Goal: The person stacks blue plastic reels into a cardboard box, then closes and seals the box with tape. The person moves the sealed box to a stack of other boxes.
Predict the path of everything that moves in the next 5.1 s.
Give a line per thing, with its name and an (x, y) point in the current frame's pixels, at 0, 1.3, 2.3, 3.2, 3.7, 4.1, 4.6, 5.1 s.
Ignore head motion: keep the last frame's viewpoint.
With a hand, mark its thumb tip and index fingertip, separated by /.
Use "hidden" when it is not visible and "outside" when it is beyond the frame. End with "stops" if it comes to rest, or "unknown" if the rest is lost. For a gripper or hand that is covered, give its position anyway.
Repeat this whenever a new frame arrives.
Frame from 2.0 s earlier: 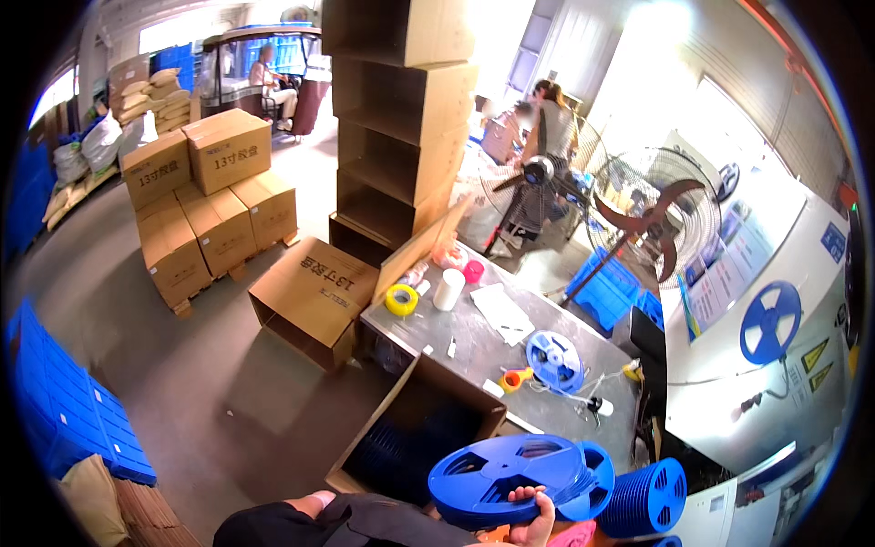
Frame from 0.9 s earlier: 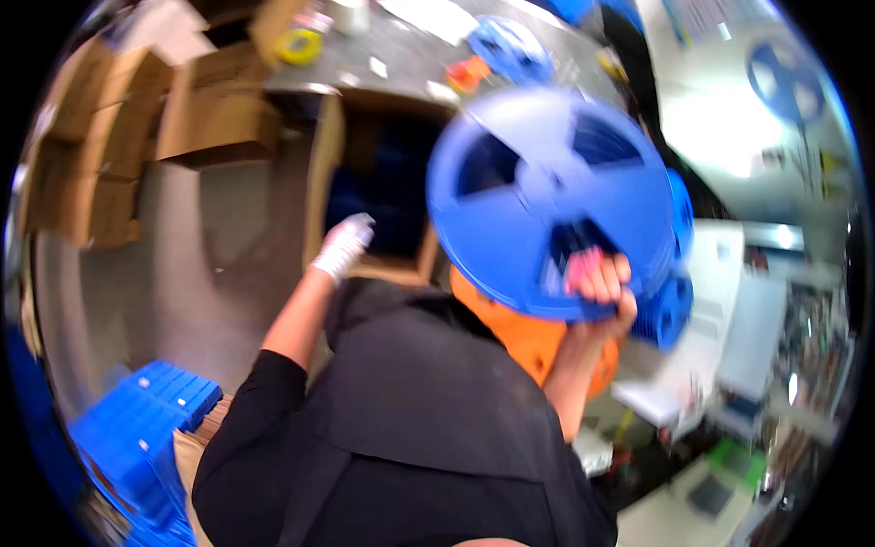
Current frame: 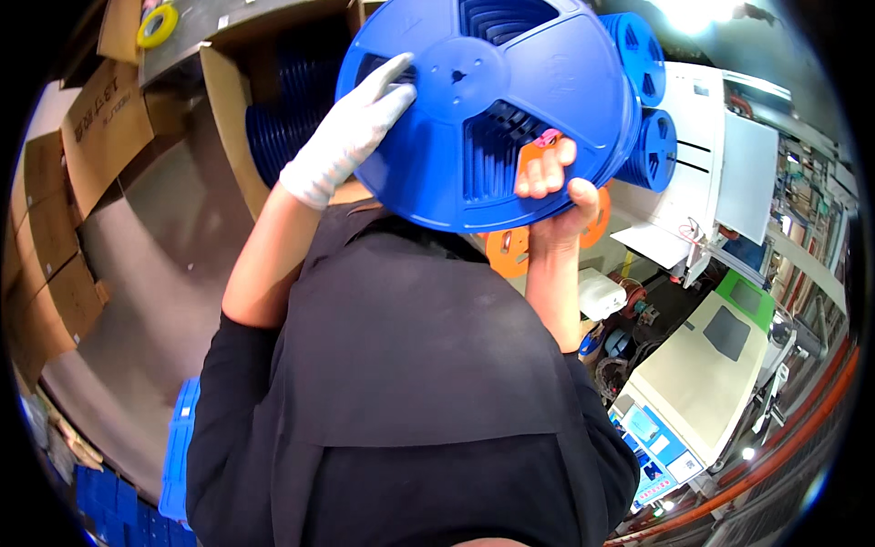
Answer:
stack of blue plastic reels: (481, 103) (489, 154) (497, 120) (478, 98) (485, 102) (479, 107) (471, 103) (496, 113)
pair of blue plastic reels: hidden (294, 95) (206, 113) (173, 165) (168, 177) (182, 163) (329, 91) (305, 107)
left hand: (405, 89)/(407, 65) (265, 117)/(345, 100) (171, 167)/(232, 115) (149, 205)/(191, 133) (152, 215)/(198, 138) (158, 211)/(207, 141) (333, 131)/(329, 100) (306, 137)/(353, 111)
right hand: (580, 185)/(567, 153) (569, 157)/(541, 149) (602, 219)/(583, 177) (605, 189)/(592, 141) (608, 188)/(593, 135) (602, 199)/(580, 155) (507, 155)/(483, 116) (500, 142)/(491, 119)

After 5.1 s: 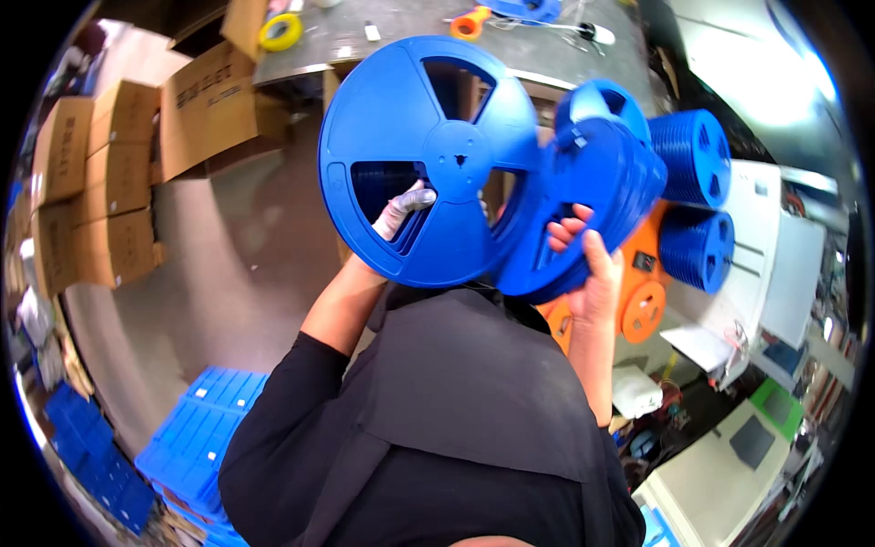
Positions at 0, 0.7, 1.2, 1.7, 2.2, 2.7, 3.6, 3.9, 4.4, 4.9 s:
stack of blue plastic reels: (588, 205) (565, 234) (580, 225) (596, 222) (597, 216) (594, 238) (559, 256) (546, 274) (534, 288) (531, 268)
pair of blue plastic reels: (432, 161) (408, 136) (414, 151) (404, 159) (339, 152) (349, 159) (368, 166) (360, 158) (373, 138) hidden
left hand: (431, 189)/(469, 176) (383, 141)/(452, 133) (403, 170)/(464, 160) (367, 198)/(425, 177) (297, 197)/(361, 161) (346, 200)/(396, 176) (379, 180)/(393, 173) (371, 167)/(365, 156) (382, 139)/(382, 140) (351, 214)/(358, 220)
right hand: (588, 231)/(582, 209) (625, 242)/(611, 225) (634, 271)/(626, 241) (655, 306)/(647, 270) (664, 326)/(657, 287) (661, 313)/(659, 295) (615, 306)/(610, 281) (596, 325)/(589, 303) (582, 335)/(579, 317) (577, 311)/(572, 291)

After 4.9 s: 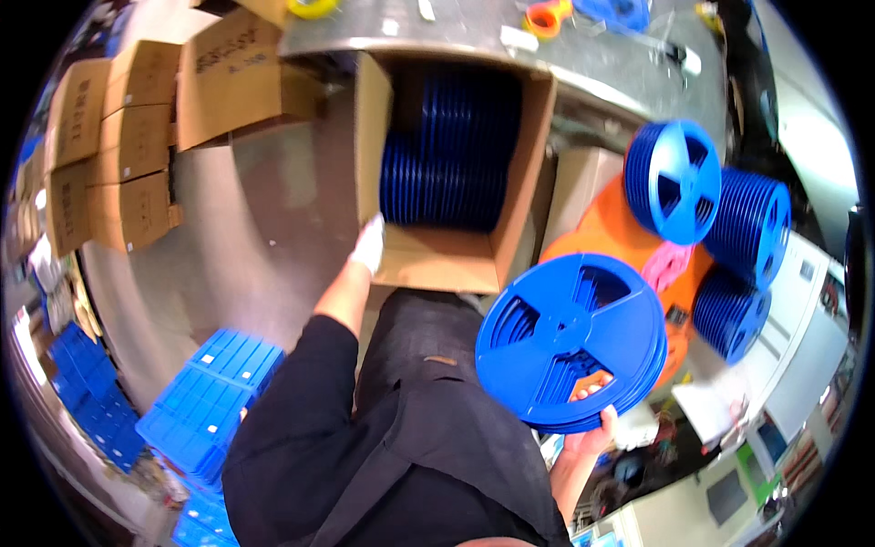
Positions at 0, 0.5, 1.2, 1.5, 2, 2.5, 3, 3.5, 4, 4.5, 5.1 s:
stack of blue plastic reels: (571, 342) (551, 347) (559, 378) (558, 358) (506, 287) (504, 294) (511, 310) (483, 364) (525, 357) (548, 340) (570, 322)
blue plastic reel: hidden hidden hidden hidden hidden hidden hidden hidden (298, 245) (303, 228) (211, 219)
left hand: (378, 217)/(385, 221) (382, 279)/(380, 268) (399, 295)/(395, 277) (372, 264)/(371, 242) (315, 201)/(325, 181) (292, 201)/(306, 177) (328, 229)/(330, 198) (446, 327)/(458, 242) (278, 273)/(357, 275) (280, 237)/(359, 236) (176, 269)/(231, 194)
right hand: (607, 404)/(607, 376) (596, 362)/(589, 342) (613, 388)/(607, 382) (641, 397)/(623, 386) (644, 443)/(617, 423) (639, 436)/(608, 416) (634, 457)/(611, 431) (499, 421)/(483, 355) (573, 392)/(567, 353) (586, 410)/(594, 370) (613, 468)/(624, 430)

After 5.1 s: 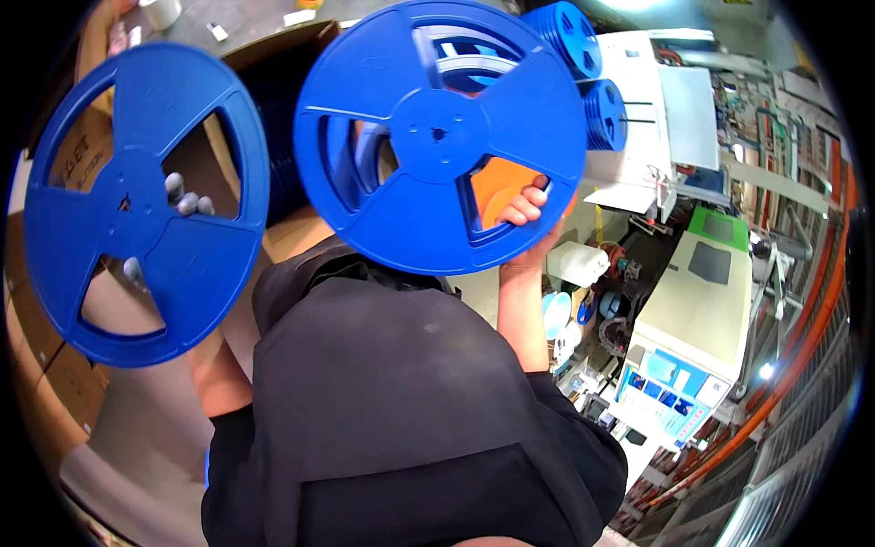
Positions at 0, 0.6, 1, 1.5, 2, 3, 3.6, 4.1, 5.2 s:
stack of blue plastic reels: (439, 137) (427, 139) (427, 137) (452, 161) (455, 172) (395, 156) (365, 171) (350, 172) (368, 174)
blue plastic reel: (145, 204) (156, 208) (162, 211) (206, 193) (236, 145) hidden hidden hidden hidden
right hand: (563, 210)/(542, 178) (556, 192)/(538, 172) (561, 191)/(539, 167) (554, 203)/(531, 176) (545, 196)/(526, 179) (515, 191)/(486, 172) (489, 201)/(452, 180) (492, 204)/(456, 178) (496, 214)/(459, 186)

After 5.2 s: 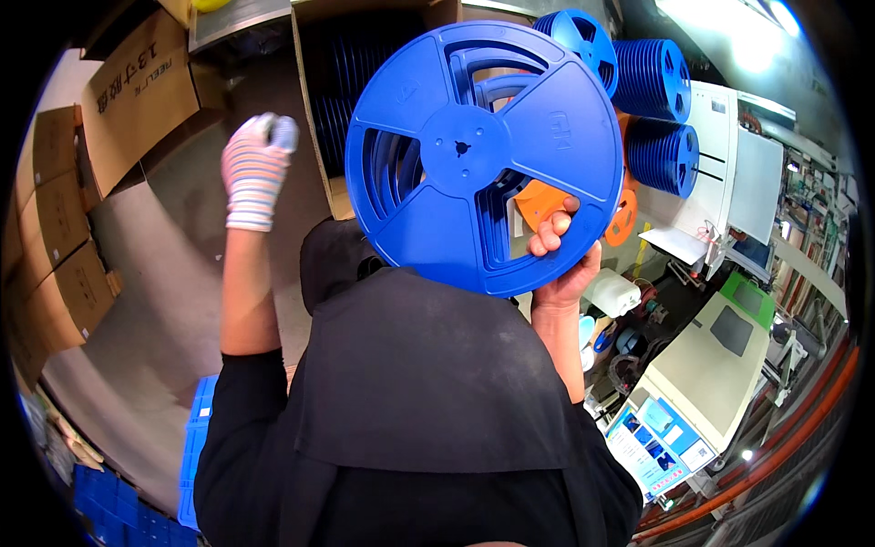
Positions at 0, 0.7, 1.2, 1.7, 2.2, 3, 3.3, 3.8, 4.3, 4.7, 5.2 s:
stack of blue plastic reels: (481, 156) (477, 127) (518, 159) (520, 164) (518, 140) (502, 133) (500, 126) (529, 130) (550, 181) (553, 185) (549, 169)
blue plastic reels: hidden hidden (308, 108) (302, 93) (246, 107) (221, 144) (222, 148) (397, 91) (350, 125) (362, 112) (362, 117)
left hand: (286, 122)/(275, 126) (460, 172)/(413, 108) (286, 144)/(360, 118) (278, 118)/(360, 90) (207, 173)/(264, 93) (206, 186)/(250, 115) (216, 189)/(261, 112) (399, 141)/(389, 104) (348, 154)/(408, 125) (337, 128)/(413, 109) (350, 148)/(425, 121)
right hand: (595, 234)/(566, 195) (564, 170)/(516, 132) (575, 162)/(550, 150) (602, 177)/(576, 161) (627, 215)/(605, 187) (619, 204)/(600, 176) (621, 200)/(601, 171) (562, 186)/(518, 146) (609, 198)/(585, 177) (619, 205)/(595, 189) (631, 213)/(605, 189)

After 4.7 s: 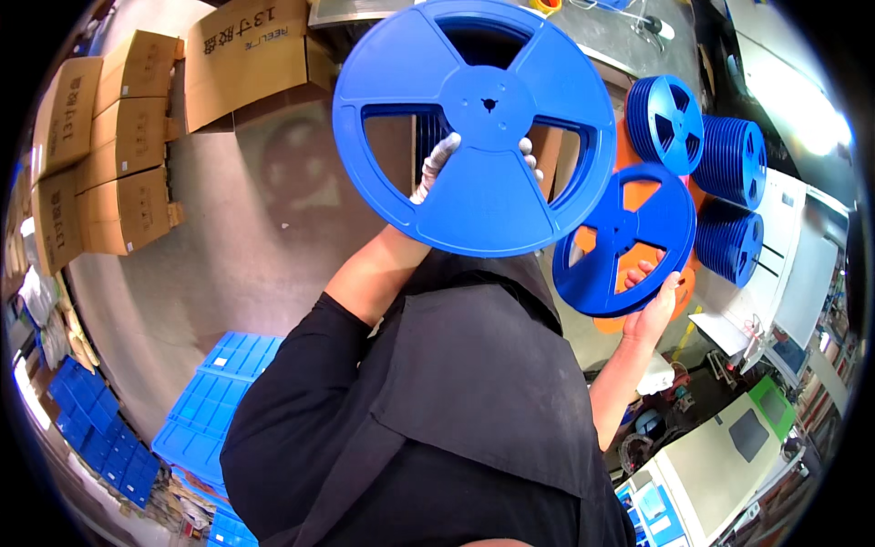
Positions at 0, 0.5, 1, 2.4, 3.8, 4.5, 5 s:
stack of blue plastic reels: (625, 239) (625, 224) (653, 242) (647, 239) (541, 148) (512, 140) (499, 139)
blue plastic reels: (476, 123) (477, 127) (506, 146) (474, 118) (531, 149) (508, 146) (496, 144)
left hand: (451, 131)/(521, 134) (462, 150)/(530, 147) (490, 173)/(551, 173) (419, 135)/(485, 128) (526, 182)/(555, 180) (487, 145)/(538, 151) (470, 149)/(530, 149)
right hand: (680, 272)/(662, 252) (689, 283)/(670, 255) (690, 288)/(672, 261) (686, 331)/(684, 307) (455, 222)/(466, 157) (631, 332)/(610, 291) (611, 259)/(590, 298)

